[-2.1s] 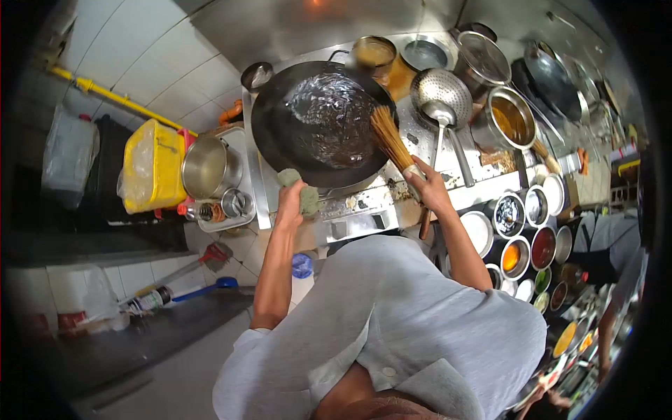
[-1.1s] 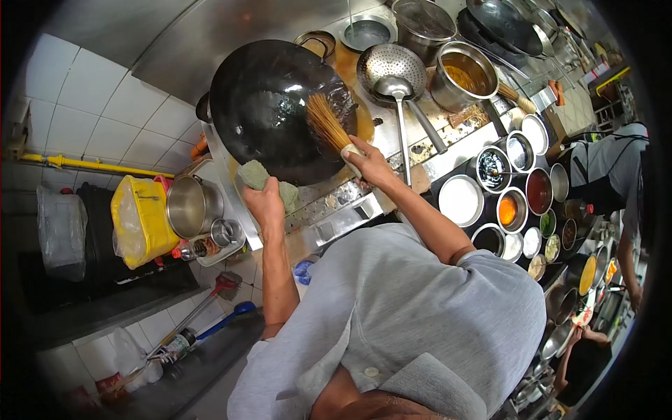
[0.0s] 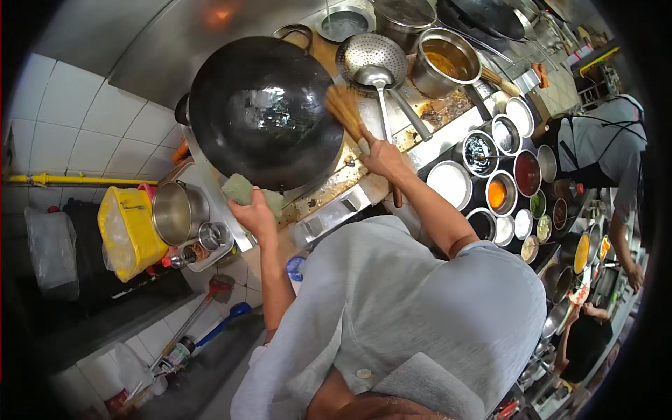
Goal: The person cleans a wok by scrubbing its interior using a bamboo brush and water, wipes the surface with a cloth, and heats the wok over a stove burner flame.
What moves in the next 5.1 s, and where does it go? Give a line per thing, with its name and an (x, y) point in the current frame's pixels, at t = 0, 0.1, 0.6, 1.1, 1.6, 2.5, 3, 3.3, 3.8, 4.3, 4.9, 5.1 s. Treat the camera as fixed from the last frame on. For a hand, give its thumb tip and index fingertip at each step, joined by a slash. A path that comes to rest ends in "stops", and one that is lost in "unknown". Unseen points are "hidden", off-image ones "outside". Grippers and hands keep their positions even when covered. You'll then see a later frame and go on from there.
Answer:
large black wok: (266, 112) (264, 121) (263, 119) (267, 113) (266, 114) (260, 122) (263, 118) (264, 117) (262, 118) (254, 128) (251, 126) (253, 121)
bamboo wok brush: (349, 118) (362, 117) (361, 156) (361, 156) (361, 156) (361, 156) (361, 156) (361, 156) (341, 102) (267, 92) (268, 125) (273, 132)
gray-green cloth: (251, 194) (245, 195) (282, 179) (290, 174) (291, 173) (293, 171) stops
long-handled steel ladle: (382, 108) (382, 108) (384, 108) (373, 48) (351, 31) (297, 133) (357, 106) (355, 119) (270, 167) stops
left hand: (253, 189)/(239, 187) (245, 190)/(238, 185) (277, 172)/(278, 170) (286, 165)/(287, 164) (287, 168)/(287, 167) (287, 165)/(289, 163) (289, 165)/(289, 165) (289, 164)/(288, 164) (293, 164)/(291, 165) (288, 163)/(292, 161) stops
right hand: (362, 156)/(366, 123) (367, 160)/(377, 127) (395, 182)/(400, 181) (387, 103)/(391, 107) (369, 31)/(377, 32) (408, 178)/(401, 174) (400, 180)/(405, 177) (378, 182)/(387, 159) (366, 144)/(364, 108) (280, 100)/(284, 96) (267, 124)/(278, 109) (284, 129)/(289, 120)

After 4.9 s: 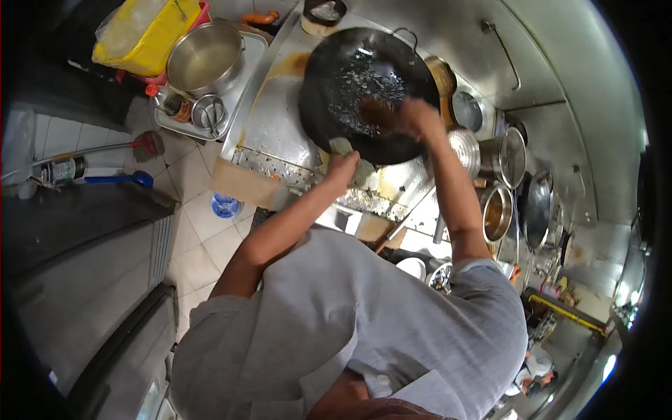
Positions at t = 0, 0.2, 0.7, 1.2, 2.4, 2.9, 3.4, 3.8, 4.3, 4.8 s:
large black wok: (369, 96) (371, 93) (372, 95) (372, 96) (375, 98) (378, 96) (381, 101) (382, 99) (379, 99) (376, 115)
bamboo wok brush: (382, 114) (378, 123) (366, 105) (364, 74) (395, 95) (371, 102) (374, 98) (393, 84) (403, 81) (424, 174)
gray-green cloth: (352, 159) (350, 158) (352, 160) (350, 159) (352, 163) (345, 157) (353, 163) (353, 163) (351, 161) (311, 159)
left hand: (357, 156)/(354, 155) (356, 152)/(355, 155) (357, 152)/(354, 155) (356, 155)/(354, 159) (359, 156)/(361, 160) (351, 149)/(354, 154) (359, 154)/(364, 159) (360, 154)/(365, 160) (360, 156)/(358, 155) (320, 151)/(321, 147)
right hand: (393, 120)/(407, 120) (396, 139)/(402, 135) (376, 122)/(384, 118) (370, 94)/(379, 97) (399, 113)/(405, 112) (385, 115)/(393, 120) (381, 117)/(386, 125) (391, 103)/(395, 107) (406, 97)/(408, 103) (419, 203)/(422, 193)

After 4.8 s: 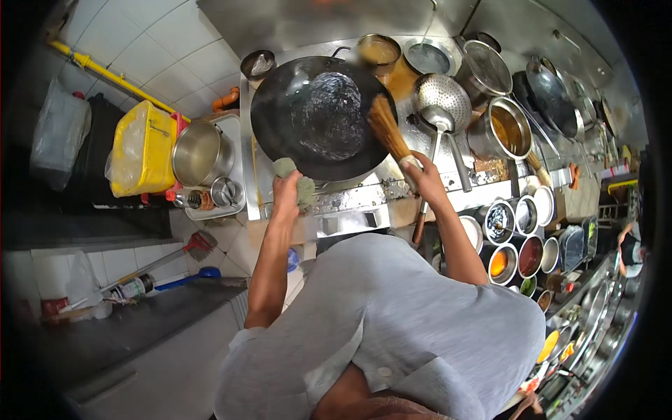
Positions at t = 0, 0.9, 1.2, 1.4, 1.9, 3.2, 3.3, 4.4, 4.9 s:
large black wok: (323, 119) (363, 97) (368, 96) (350, 100) (333, 118) (340, 104) stops
bamboo wok brush: (391, 136) (360, 110) (333, 135) (397, 137) (401, 177) stops
gray-green cloth: (296, 182) (317, 157) (320, 170) (301, 165) (296, 176) (329, 168) stops
long-handled steel ladle: (437, 147) (437, 147) (437, 147) (437, 147) (437, 148) (442, 70) (444, 62) (455, 79) (445, 73)
left hand: (298, 172)/(300, 168) (324, 160)/(310, 151) (331, 170)/(312, 159) (308, 163)/(290, 155) (296, 167)/(298, 169) (331, 160)/(330, 158) stops
right hand: (404, 162)/(408, 153) (362, 150)/(378, 124) (353, 190)/(359, 145) (405, 180)/(412, 153) (405, 203)/(420, 194) (451, 80)/(458, 85) (458, 85)/(465, 88) (477, 107)/(483, 110) (449, 87)/(453, 89)

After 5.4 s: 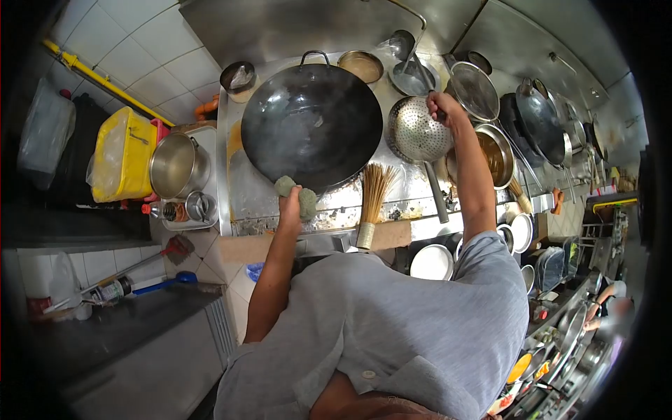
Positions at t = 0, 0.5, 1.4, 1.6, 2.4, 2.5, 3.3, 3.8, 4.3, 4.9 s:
bamboo wok brush: (373, 204) (373, 204) (373, 204) (373, 204) (373, 204) (373, 204) (373, 204) (375, 158) (293, 117) (321, 153)
gray-green cloth: (298, 195) (302, 196) (302, 194) (303, 194) (304, 194) (304, 194) (304, 194) (308, 192) (310, 192) (314, 192)
long-handled steel ladle: (419, 69) (420, 95) (420, 93) (418, 98) (358, 207) (365, 210) (405, 185) (343, 190) stops
left hand: (298, 186)/(299, 185) (303, 187)/(306, 188) (303, 186)/(306, 187) (303, 185)/(306, 187) (305, 185)/(310, 185) (304, 183)/(310, 184) (304, 183)/(308, 184) (307, 184)/(310, 185) (311, 189)/(314, 188) (312, 186)/(317, 185)
right hand: (428, 97)/(431, 100) (434, 101)/(439, 104) (427, 104)/(433, 105) (442, 107)/(448, 111) (407, 249)/(401, 245) (398, 260)/(395, 256) (371, 238)/(390, 225) (373, 209)/(393, 178) (303, 129)/(313, 129) (331, 165)/(335, 159)

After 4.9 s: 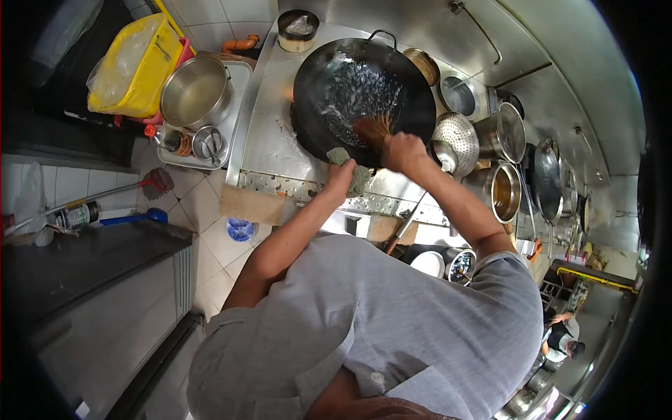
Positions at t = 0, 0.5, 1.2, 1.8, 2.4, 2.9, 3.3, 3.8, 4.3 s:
large black wok: (364, 102) (362, 102) (358, 97) (361, 99) (362, 100) (364, 102) (364, 104) (361, 103) (359, 121)
bamboo wok brush: (377, 134) (368, 125) (342, 137) (370, 119) (356, 86) (360, 87) (398, 93) (417, 102) (389, 144)
gray-green cloth: (351, 168) (349, 168) (349, 170) (352, 170) (353, 171) (354, 171) (355, 169) (349, 165) (306, 172)
left hand: (352, 162)/(355, 163) (352, 162)/(352, 161) (352, 161)/(354, 163) (355, 161)/(357, 162) (355, 161)/(359, 164) (359, 163)/(361, 166) (362, 161)/(359, 161) (353, 157)/(351, 158) (313, 164)/(315, 159)
right hand: (389, 150)/(391, 146) (381, 139)/(388, 138) (368, 158)/(362, 139) (382, 136)/(392, 132) (366, 109)/(372, 113) (372, 108)/(379, 115) (404, 107)/(406, 99) (417, 127)/(417, 120) (402, 186)/(411, 171)

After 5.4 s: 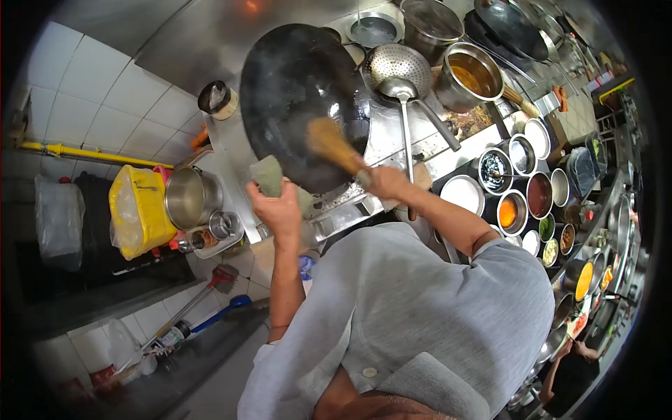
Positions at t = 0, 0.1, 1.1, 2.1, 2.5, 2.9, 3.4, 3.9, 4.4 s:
bamboo wok brush: (338, 149) (364, 128) (381, 159) stops
gray-green cloth: (276, 181) (264, 179) (303, 175) (304, 174) (304, 173) (304, 174) (308, 175) (308, 177) hidden
long-handled steel ladle: (404, 120) (404, 120) (404, 120) (404, 120) (404, 120) (404, 120) (403, 117) (399, 75) (388, 41)
left hand: (284, 180)/(267, 177) (276, 180)/(259, 177) (300, 166)/(298, 168) (300, 166)/(300, 167) (301, 165)/(299, 165) (302, 165)/(303, 166) (304, 167)/(306, 167) (298, 168)/(306, 167) (298, 228)/(284, 231)
right hand: (367, 186)/(359, 153) (384, 168)/(382, 137) (417, 213)/(413, 218) (414, 189)/(407, 197) (412, 189)/(410, 202) (416, 191)/(412, 202) (416, 202)/(408, 209) (407, 178)/(406, 180) (394, 51)/(397, 56)

